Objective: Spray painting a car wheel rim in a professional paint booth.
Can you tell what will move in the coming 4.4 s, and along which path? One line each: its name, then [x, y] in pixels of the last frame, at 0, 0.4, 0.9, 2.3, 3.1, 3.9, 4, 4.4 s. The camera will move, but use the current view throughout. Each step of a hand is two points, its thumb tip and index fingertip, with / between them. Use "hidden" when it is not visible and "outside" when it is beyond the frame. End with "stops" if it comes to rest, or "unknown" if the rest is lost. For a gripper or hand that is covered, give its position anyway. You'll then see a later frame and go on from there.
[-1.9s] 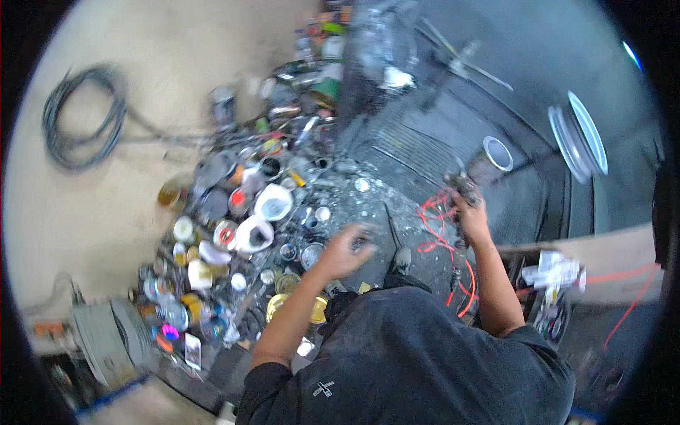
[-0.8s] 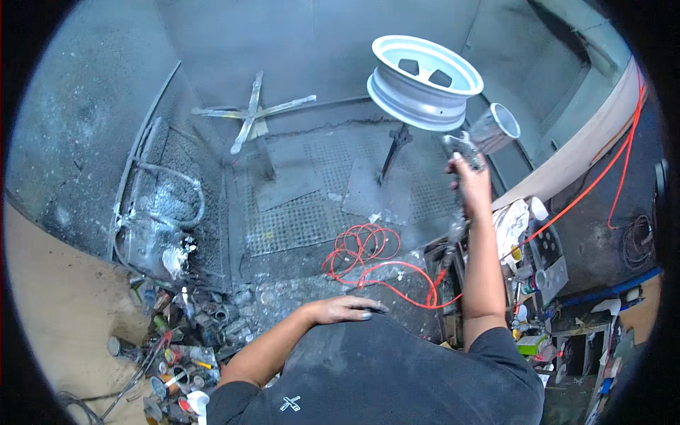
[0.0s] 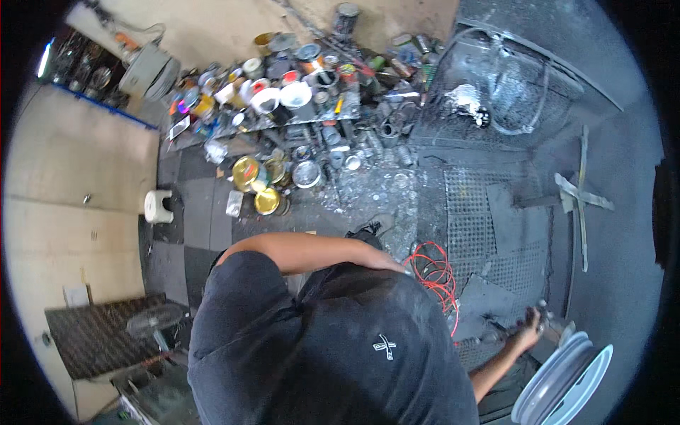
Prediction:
metal spray gun with cup: [545, 324] [498, 204] [512, 102] [507, 72] stops
white paper paint strainer: [296, 95] [296, 95] [296, 95] [300, 105] [358, 126] [557, 72] [558, 68] [530, 58]
paint mixing cup: hidden hidden hidden [309, 126] hidden [540, 96] [539, 95] [528, 95]
red air hose: [436, 276] [428, 263] [399, 190] [383, 118] stops
left hand: [406, 272]/[401, 278] [354, 254]/[353, 247] [310, 227]/[308, 223] [320, 116]/[302, 117] [370, 160]/[367, 124] [541, 118]/[527, 78] [542, 117]/[529, 79] [529, 114]/[513, 76]
right hand: [536, 311]/[535, 308] [486, 202]/[484, 200] [510, 81]/[506, 87] [467, 215]/[469, 207] [390, 122]/[392, 115] [561, 68]/[562, 76] [562, 63]/[562, 69] [545, 63]/[545, 71]

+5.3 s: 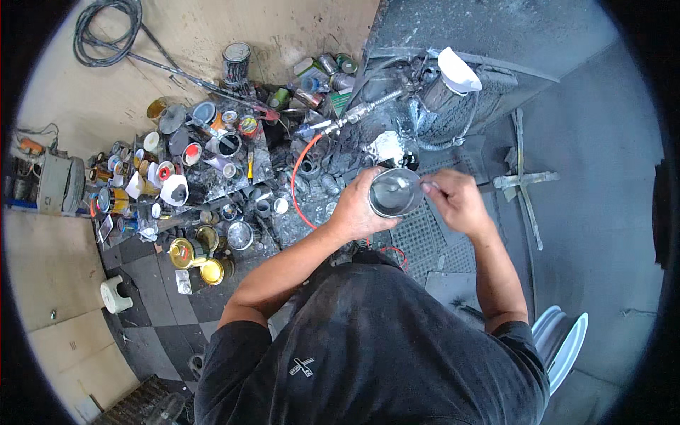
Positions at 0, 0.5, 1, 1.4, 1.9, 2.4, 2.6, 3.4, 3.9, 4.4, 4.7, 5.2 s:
paint mixing cup: [395, 193] [436, 158] [500, 88] [502, 66] [498, 64] [504, 59] [504, 58] [291, 171] [206, 187] [202, 181] stops
flat stirring stick: [412, 187] [439, 163] [486, 73] [491, 56] [485, 57] [490, 59] [488, 57] hidden hidden hidden hidden hidden
left hand: [397, 218]/[383, 170] [412, 192]/[395, 142] [448, 121]/[421, 70] [447, 93]/[422, 46] [435, 89]/[424, 39] [441, 79]/[436, 29] [447, 78]/[432, 29] [311, 185]/[262, 174] [233, 188]/[206, 191] [234, 178]/[206, 184] [256, 212]/[240, 217] [292, 285]/[302, 297]
right hand: [425, 191]/[423, 185] [456, 156]/[449, 155] [512, 64]/[502, 63] [513, 52]/[503, 49] [509, 54]/[498, 50] [514, 57]/[504, 52] [514, 56]/[504, 49] [466, 158]/[449, 150] [421, 237]/[421, 232] [427, 241]/[427, 236] [411, 248]/[411, 243] [379, 251]/[382, 250]

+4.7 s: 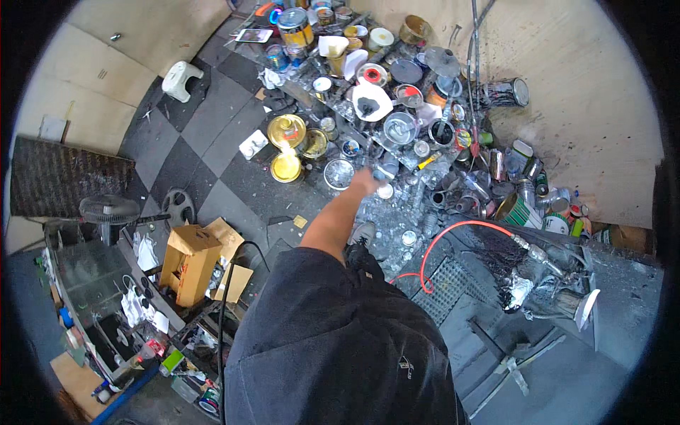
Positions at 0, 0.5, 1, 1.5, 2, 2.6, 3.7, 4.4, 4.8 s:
green and white can with gold top: [288, 133] [288, 133] [288, 133] [289, 132] [287, 134] [347, 245] [556, 380] [549, 402] [545, 411]
left hand: [386, 186]/[367, 170] [342, 263]/[329, 271] [301, 186]/[301, 186] [296, 147]/[298, 140] [297, 145]/[293, 144] [339, 258]/[339, 254] [575, 387]/[568, 379] [574, 393]/[570, 394] [573, 399]/[570, 395]
right hand: [432, 332]/[433, 328] [412, 308]/[412, 308] [390, 336]/[391, 337] [380, 353]/[375, 355] [366, 353]/[368, 352] [374, 329]/[371, 327] [509, 420]/[506, 410] outside outside

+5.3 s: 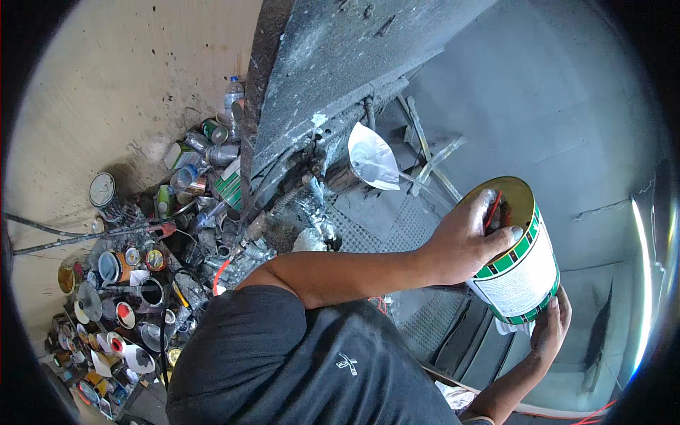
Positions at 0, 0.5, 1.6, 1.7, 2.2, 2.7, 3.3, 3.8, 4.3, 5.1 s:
metal spray gun with cup: [327, 175] [327, 175] [327, 175] [327, 175] [327, 175] [327, 175] [327, 175] [323, 180] [379, 100] [373, 309]
white paper paint strainer: [373, 158] [373, 158] [373, 158] [373, 158] [373, 158] [373, 158] [373, 158] [373, 158] [432, 85] [414, 305]
green and white can with gold top: [509, 253] [507, 246] [497, 227] [487, 234] [382, 341] [239, 377] [180, 388] [191, 392] stops
red air hose: [218, 276] [218, 276] [218, 276] [218, 276] [218, 276] [218, 276] [218, 276] [298, 301] [318, 251] [353, 312]
left hand: [514, 232]/[508, 209] [504, 219]/[500, 203] [491, 172]/[488, 178] [494, 180]/[487, 179] [400, 297]/[386, 295] [260, 344]/[261, 343] [204, 376]/[195, 373] [283, 375]/[284, 370] [252, 382]/[248, 379] [351, 336]/[348, 321]
right hand: [555, 298]/[554, 282] [554, 286]/[553, 268] [527, 251]/[520, 223] [511, 254]/[503, 227] [390, 279]/[374, 284] [359, 331]/[357, 329] [358, 309]/[363, 311] [333, 168]/[338, 179] [340, 90]/[340, 89] [361, 313]/[356, 299]

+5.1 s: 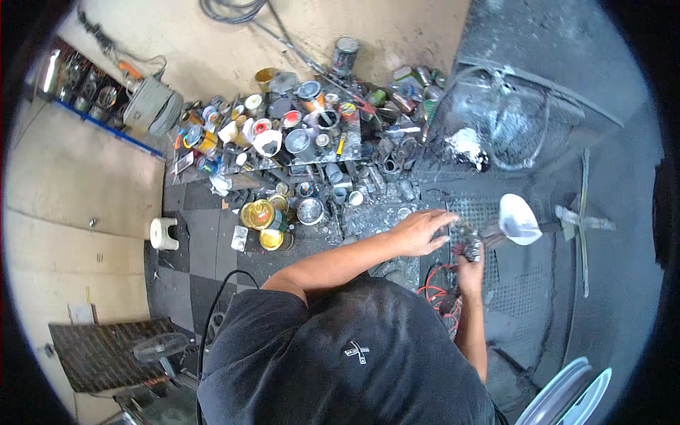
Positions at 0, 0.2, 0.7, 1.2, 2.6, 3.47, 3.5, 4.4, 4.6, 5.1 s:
metal spray gun with cup: [476, 240] [457, 254] [403, 234] [379, 211] [480, 302] hidden hidden outside outside outside
white paper paint strainer: [518, 220] [496, 233] [416, 188] [295, 131] hidden hidden hidden hidden hidden hidden
silver wheel rim: [568, 395] [568, 395] [568, 395] [568, 395] [568, 395] [568, 395] [568, 395] [568, 395] [568, 395] outside
red air hose: [438, 289] [433, 294] [456, 298] [420, 274] [458, 347] [512, 398] [513, 396] [495, 382] [498, 390] [490, 395]
left hand: [444, 238]/[454, 218] [450, 245]/[466, 229] [395, 210]/[401, 199] [303, 160]/[302, 154] [460, 276]/[459, 275] [507, 353]/[492, 356] [513, 355]/[497, 360] [525, 362]/[508, 366] [544, 376]/[537, 376] [561, 391]/[568, 396]
right hand: [459, 252]/[466, 236] [440, 262]/[451, 247] [396, 253]/[403, 231] [372, 238]/[379, 219] [455, 298]/[468, 294] outside outside outside outside outside

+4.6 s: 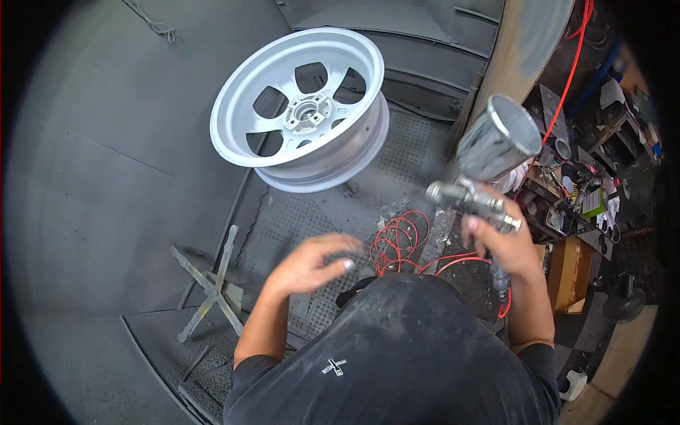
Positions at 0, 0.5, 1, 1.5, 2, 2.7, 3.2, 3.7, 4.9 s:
metal spray gun with cup: [478, 186] [504, 164] [456, 201] [471, 185] [483, 163] [480, 172] [447, 189] [426, 205] [473, 162]
red air hose: [409, 246] [427, 245] [413, 242] [410, 241] [407, 244] [403, 245] [397, 245] [395, 251] [401, 244]
left hand: [352, 263]/[356, 251] [313, 176]/[297, 150] [298, 177]/[289, 153] [247, 177]/[253, 160] [282, 173]/[281, 151] [234, 163]/[238, 147] [254, 168]/[258, 148] [284, 170]/[280, 144] [238, 159]/[241, 143]
right hand: [469, 219]/[462, 186] [486, 192]/[487, 163] [447, 231]/[439, 203] [457, 213]/[456, 184] [464, 188]/[468, 160] [459, 198]/[462, 173] [437, 220]/[433, 190] [418, 237]/[411, 208] [452, 190]/[457, 162]

